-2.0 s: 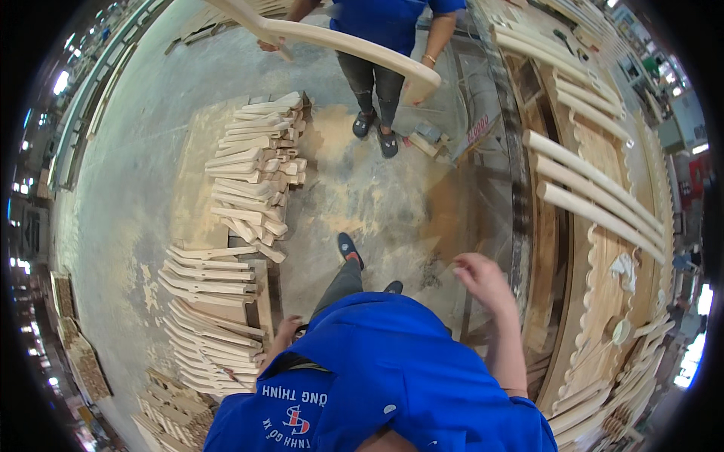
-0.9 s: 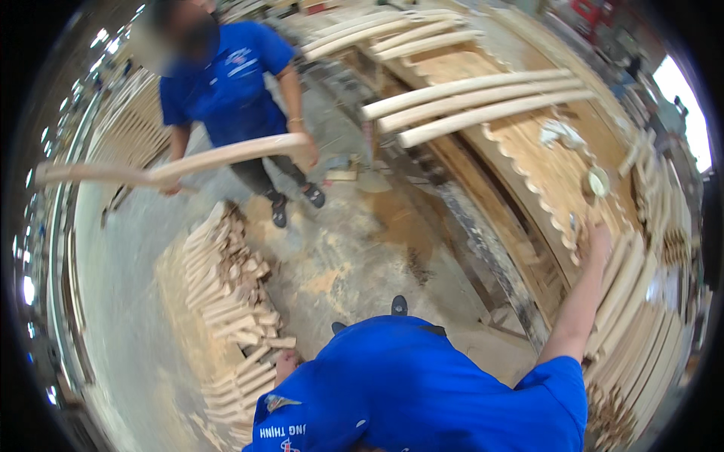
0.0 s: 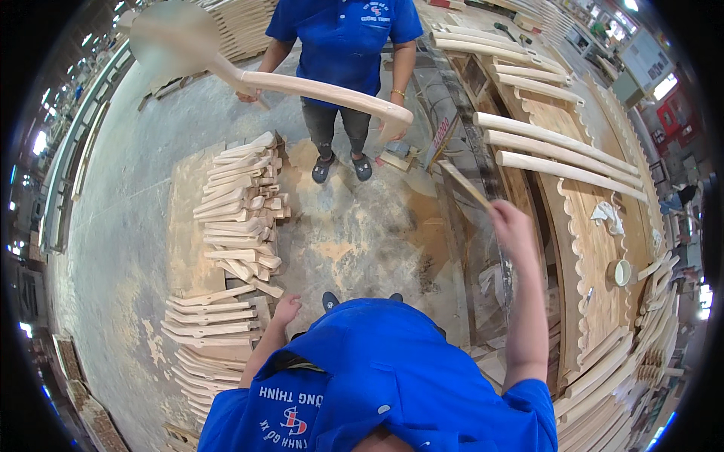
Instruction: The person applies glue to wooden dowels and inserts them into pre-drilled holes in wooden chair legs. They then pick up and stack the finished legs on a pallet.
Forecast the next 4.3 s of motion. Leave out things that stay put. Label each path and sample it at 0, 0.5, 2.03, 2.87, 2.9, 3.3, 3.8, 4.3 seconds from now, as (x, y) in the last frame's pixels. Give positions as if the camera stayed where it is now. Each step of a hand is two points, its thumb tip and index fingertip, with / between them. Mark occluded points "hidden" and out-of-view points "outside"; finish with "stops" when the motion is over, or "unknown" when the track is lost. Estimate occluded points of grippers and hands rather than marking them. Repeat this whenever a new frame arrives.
thin wooden glue stick: (466, 186) (396, 142) (413, 123) (422, 123) (423, 123) (424, 129) stops
left hand: (302, 303)/(301, 295) (295, 337)/(294, 328) (288, 334)/(286, 326) (290, 336)/(286, 328) (290, 336)/(287, 328) (291, 335)/(289, 327) (287, 331)/(284, 323) (285, 334)/(282, 325)
right hand: (491, 210)/(491, 205) (418, 150)/(418, 150) (431, 137)/(434, 134) (437, 134)/(440, 134) (437, 134)/(441, 134) (438, 138)/(439, 135) (439, 143)/(440, 142) (442, 148)/(443, 147)

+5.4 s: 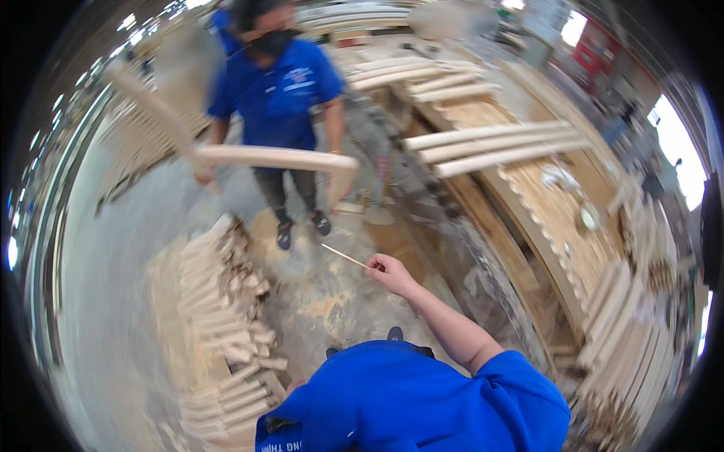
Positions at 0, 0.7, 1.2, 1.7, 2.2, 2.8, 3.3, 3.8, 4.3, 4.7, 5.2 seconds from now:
thin wooden glue stick: (345, 257) (590, 248) hidden hidden hidden hidden hidden hidden hidden hidden hidden
left hand: (308, 379)/(307, 371) (334, 332)/(333, 323) (344, 356)/(339, 349) (353, 389)/(348, 384) (333, 430)/(329, 424) outside outside outside outside (282, 442)/(294, 448) (285, 433)/(290, 444)
right hand: (368, 270)/(369, 268) (586, 261)/(587, 259) (588, 236)/(593, 231) (434, 197)/(429, 188) (343, 312)/(335, 302) (242, 394)/(238, 387) (249, 402)/(249, 395) (272, 419)/(275, 414) (272, 416)/(278, 413) (273, 431)/(283, 427) (278, 432)/(288, 430)

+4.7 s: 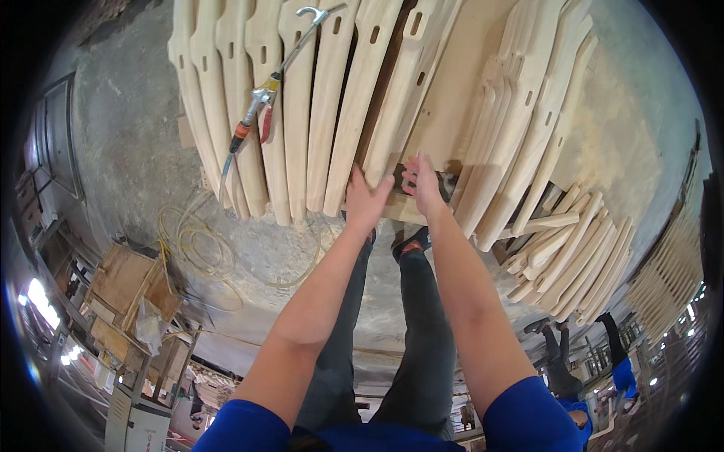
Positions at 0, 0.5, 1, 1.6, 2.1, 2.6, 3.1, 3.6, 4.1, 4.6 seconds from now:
bundle of wooden chair legs: (407, 79) (411, 85) (435, 116) (524, 243) outside outside outside outside outside outside
left hand: (393, 178)/(355, 159) (401, 182)/(366, 146) (400, 189)/(415, 186) (454, 321)/(431, 271) outside outside outside outside outside outside
right hand: (421, 151)/(406, 158) (407, 145)/(391, 147) (413, 217)/(448, 167) (471, 328)/(486, 244) outside outside outside outside outside outside

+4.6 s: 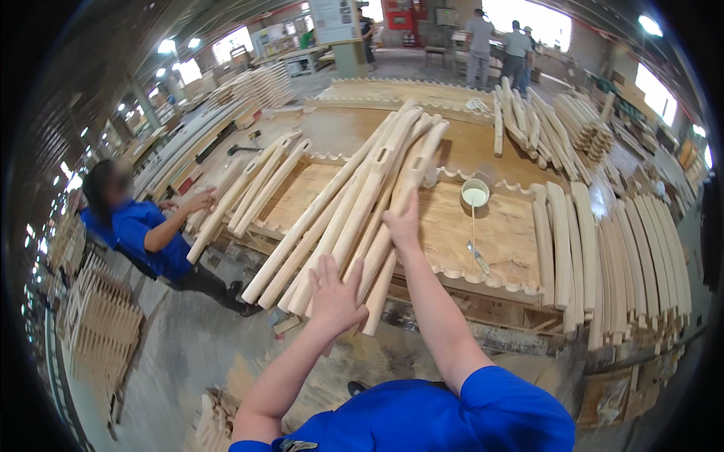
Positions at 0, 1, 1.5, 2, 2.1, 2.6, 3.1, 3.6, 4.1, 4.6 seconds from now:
bundle of wooden chair legs: (371, 215) (375, 206) (342, 256) hidden hidden hidden hidden hidden hidden hidden
left hand: (363, 302)/(352, 261) (299, 271)/(290, 248) (321, 416)/(307, 407) outside outside outside outside outside outside outside
right hand: (386, 213)/(415, 188) (378, 221)/(396, 208) (343, 426)/(329, 422) outside outside outside outside outside outside outside

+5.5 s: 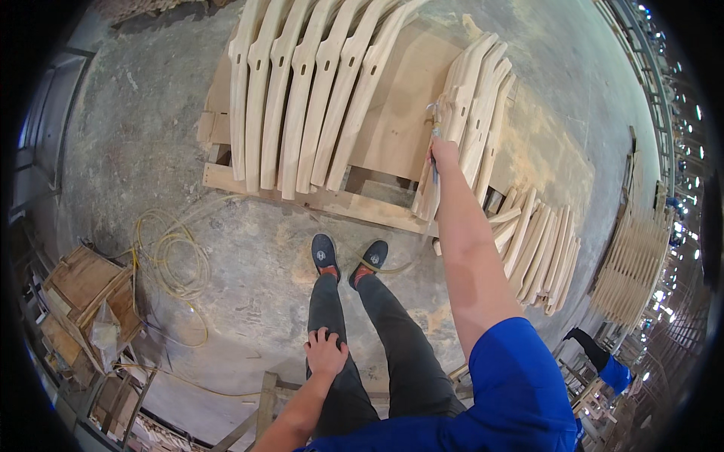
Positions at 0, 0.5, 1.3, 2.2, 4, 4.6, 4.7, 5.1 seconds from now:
air blow gun with red trigger: (436, 136) (440, 136) (440, 131) (436, 138) (364, 135) (435, 205) (427, 224) (465, 160)
left hand: (342, 345)/(336, 337) (344, 342)/(337, 334) (340, 341)/(334, 334) (345, 339)/(339, 334) (346, 335)/(338, 328) (345, 338)/(337, 331) (344, 339)/(337, 332) (385, 267)/(371, 255)
right hand: (433, 135)/(430, 147) (438, 138)/(435, 148) (434, 136)/(430, 147) (430, 143)/(428, 154) (366, 145)/(364, 161) (417, 219)/(412, 230) (429, 230)/(423, 240) (453, 169)/(447, 181)

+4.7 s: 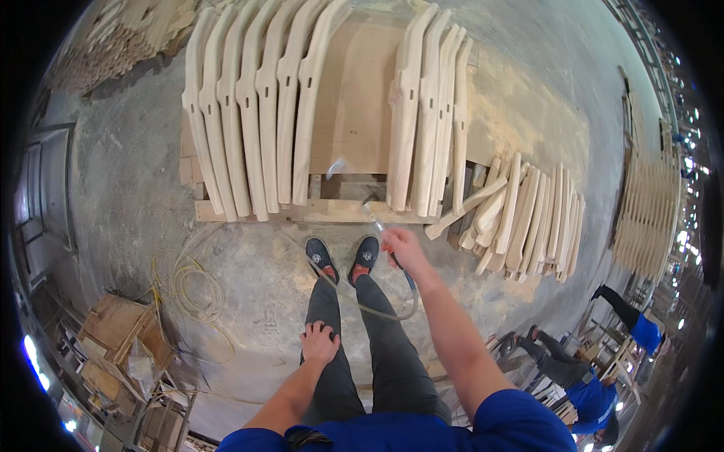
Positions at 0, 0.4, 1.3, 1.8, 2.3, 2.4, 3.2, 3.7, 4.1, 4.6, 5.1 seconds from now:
air blow gun with red trigger: (377, 224) (409, 151) (391, 136) (403, 143) (403, 142) (401, 151) (391, 150) (384, 150) (401, 152) (378, 176) (370, 217)
stack of slotted wooden chair legs: (405, 102) (405, 102) (405, 102) (395, 133) (377, 125) (382, 125) (365, 119) (309, 125) stops
left hand: (338, 337)/(332, 331) (367, 265)/(353, 255) (405, 202)/(384, 187) (390, 173)/(396, 181) (362, 166)/(371, 173) (363, 166)/(370, 172) (387, 178)/(371, 154) (328, 207)/(317, 183) (321, 275)/(310, 253) (325, 337)/(322, 329) (330, 334)/(327, 330)
right hand: (391, 226)/(388, 236) (405, 160)/(404, 172) (394, 140)/(396, 151) (404, 163)/(408, 160) (397, 163)/(405, 151) (399, 168)/(406, 157) (406, 113)/(397, 111) (337, 120)/(337, 121) (402, 170)/(416, 155) (385, 189)/(393, 185) (380, 225)/(372, 231)

